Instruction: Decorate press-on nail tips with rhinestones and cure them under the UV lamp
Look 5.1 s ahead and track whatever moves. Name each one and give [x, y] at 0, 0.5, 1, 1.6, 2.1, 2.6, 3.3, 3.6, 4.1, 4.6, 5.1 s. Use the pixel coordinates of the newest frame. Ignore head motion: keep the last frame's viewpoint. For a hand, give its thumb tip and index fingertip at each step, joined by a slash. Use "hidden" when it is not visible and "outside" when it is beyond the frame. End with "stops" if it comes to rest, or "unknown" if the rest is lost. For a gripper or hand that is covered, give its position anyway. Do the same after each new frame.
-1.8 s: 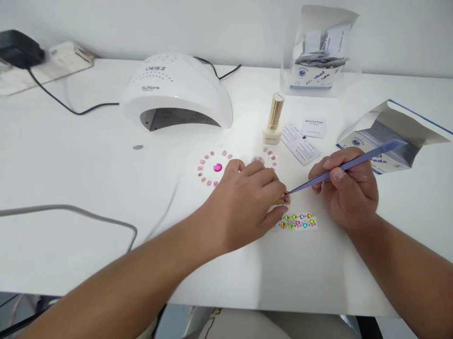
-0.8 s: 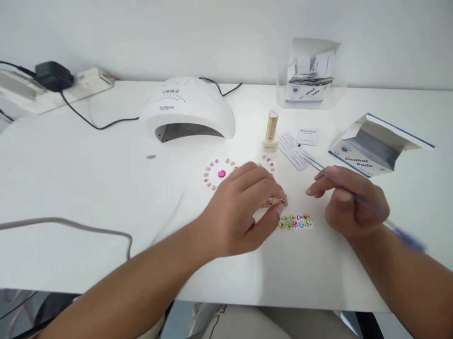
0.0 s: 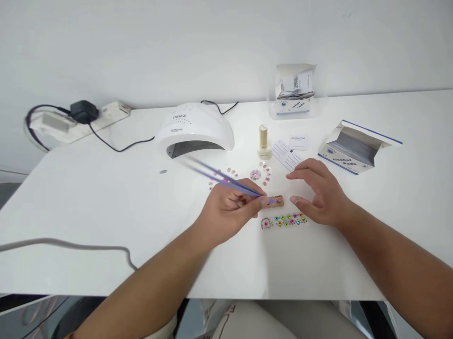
purple tweezers: [226, 181] [235, 206] [233, 209] [234, 207] [233, 204] [232, 204] [236, 205] [238, 206] [240, 207] [241, 208] [209, 195]
left hand: [272, 200]/[268, 205] [269, 201]/[273, 203] [268, 204]/[271, 204] [269, 202]/[273, 204] [272, 200]/[274, 201] [271, 202]/[274, 202] [275, 200]/[277, 204] [276, 201]/[279, 205] [276, 201]/[280, 205] [278, 201]/[279, 205] [261, 191]/[262, 193]
right hand: [291, 199]/[285, 181] [278, 207]/[278, 199] [278, 203]/[278, 203] [279, 203]/[279, 204] [278, 203]/[283, 202] stops

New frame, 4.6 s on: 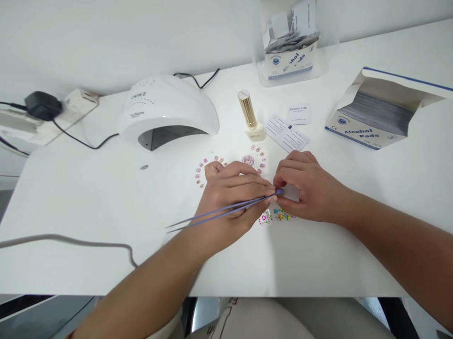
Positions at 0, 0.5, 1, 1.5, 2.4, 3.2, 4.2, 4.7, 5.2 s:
purple tweezers: [226, 209] [169, 203] [188, 210] [214, 217] [216, 211] [219, 217] [216, 207] [217, 209] [215, 211]
left hand: [273, 195]/[275, 201] [249, 186]/[248, 191] [251, 189]/[251, 194] [262, 197]/[264, 201] [264, 195]/[268, 200] [267, 200]/[271, 205] [261, 194]/[264, 201] [262, 195]/[266, 201] [263, 198]/[266, 202]

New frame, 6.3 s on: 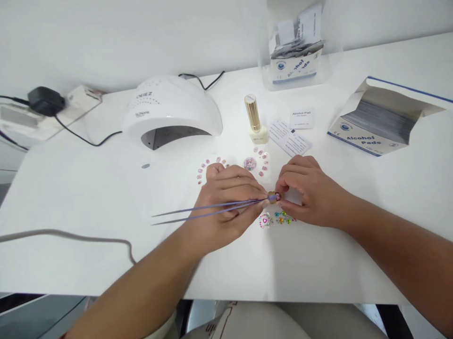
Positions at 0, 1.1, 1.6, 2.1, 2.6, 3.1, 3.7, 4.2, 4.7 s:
purple tweezers: [216, 208] [219, 212] [229, 215] [232, 215] [236, 216] [191, 217] [174, 185] [274, 277] hidden
left hand: [266, 200]/[268, 205] [268, 199]/[265, 208] [272, 197]/[272, 206] [273, 197]/[274, 206] [275, 200]/[275, 209] [256, 194]/[258, 201] [235, 210]/[223, 233] [276, 297]/[251, 307] [263, 279]/[225, 282]
right hand: [281, 198]/[283, 200] [281, 199]/[283, 200] [282, 200]/[283, 200] [282, 200]/[283, 200] [283, 200]/[283, 199] [279, 203]/[282, 198] [299, 200]/[293, 192] [276, 254]/[254, 275] [330, 202]/[316, 204]

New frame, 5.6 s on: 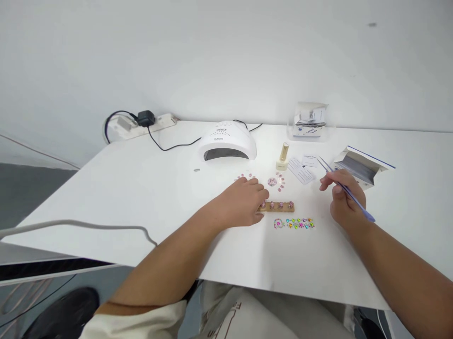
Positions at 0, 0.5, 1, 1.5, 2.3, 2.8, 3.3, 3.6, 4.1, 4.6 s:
purple tweezers: [345, 190] [340, 187] [312, 192] [309, 197] stops
cream gel polish bottle: [281, 166] [281, 166] [281, 166] [281, 166] [282, 163] [270, 176] [244, 192] [239, 192] stops
gold polish cap with brush: [284, 152] [284, 152] [284, 152] [284, 152] [285, 152] [286, 170] [255, 176] [245, 177] [257, 171] [268, 173]
left hand: [260, 213]/[260, 209] [260, 206]/[258, 210] [261, 207]/[258, 210] [267, 201]/[267, 193] [280, 169]/[280, 167] [269, 184]/[266, 180] [242, 198]/[240, 199] [235, 200]/[235, 200] stops
right hand: [336, 188]/[326, 176] [330, 187]/[321, 176] [320, 192]/[303, 190] [322, 188]/[306, 183] [318, 179]/[316, 166] [285, 174]/[287, 156] [254, 175]/[256, 183] [243, 178]/[247, 184] [256, 172]/[256, 175] [265, 168]/[267, 176]

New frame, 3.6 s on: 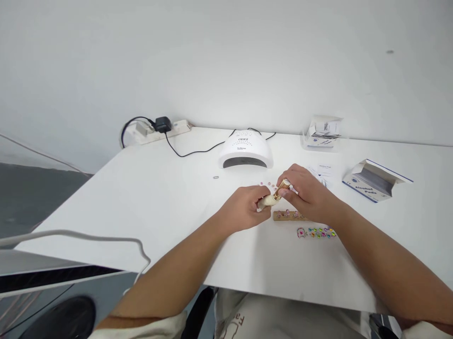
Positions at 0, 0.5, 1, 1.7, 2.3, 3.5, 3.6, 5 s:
cream gel polish bottle: [268, 201] [269, 200] [266, 200] [258, 185] [259, 186] [260, 190] [261, 190] [267, 200]
gold polish cap with brush: [282, 187] [294, 182] [302, 184] [283, 195] [284, 192] [294, 181] [301, 177] [286, 188]
left hand: [264, 208]/[265, 208] [265, 208]/[263, 209] [263, 207]/[262, 207] [260, 192]/[258, 192] [259, 193]/[258, 193] [259, 195]/[259, 196] unknown
right hand: [280, 189]/[281, 194] [293, 183]/[291, 185] [300, 179]/[298, 186] [279, 192]/[288, 199] [281, 191]/[288, 197] [291, 179]/[294, 186] [298, 175]/[298, 180] [281, 192]/[282, 192]

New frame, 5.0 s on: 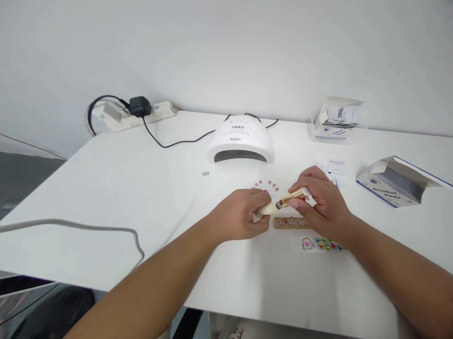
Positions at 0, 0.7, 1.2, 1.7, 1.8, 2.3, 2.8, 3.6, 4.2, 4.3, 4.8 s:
cream gel polish bottle: [268, 208] [267, 208] [261, 198] [260, 198] [260, 199] [259, 197] [259, 198] [259, 197] [261, 198] [263, 201] [266, 206]
gold polish cap with brush: [294, 197] [311, 187] [310, 199] [298, 203] [298, 202] [300, 195] [298, 201] [301, 203] [317, 185] [326, 184] [316, 190]
left hand: [262, 216]/[259, 217] [260, 214]/[262, 216] [257, 205]/[261, 203] [258, 204]/[262, 201] [258, 204]/[262, 201] [258, 203]/[260, 202] [258, 203]/[262, 202] [258, 203]/[263, 201] [260, 204]/[264, 202] [261, 206]/[266, 204] [262, 212]/[268, 208]
right hand: [288, 202]/[288, 201] [309, 185]/[305, 186] [304, 196]/[312, 204] [292, 203]/[305, 210] [292, 202]/[304, 208] [294, 194]/[303, 201] [292, 200]/[304, 208] [296, 202]/[306, 209] [312, 185]/[312, 191] [325, 183]/[318, 185] [313, 194]/[309, 188]

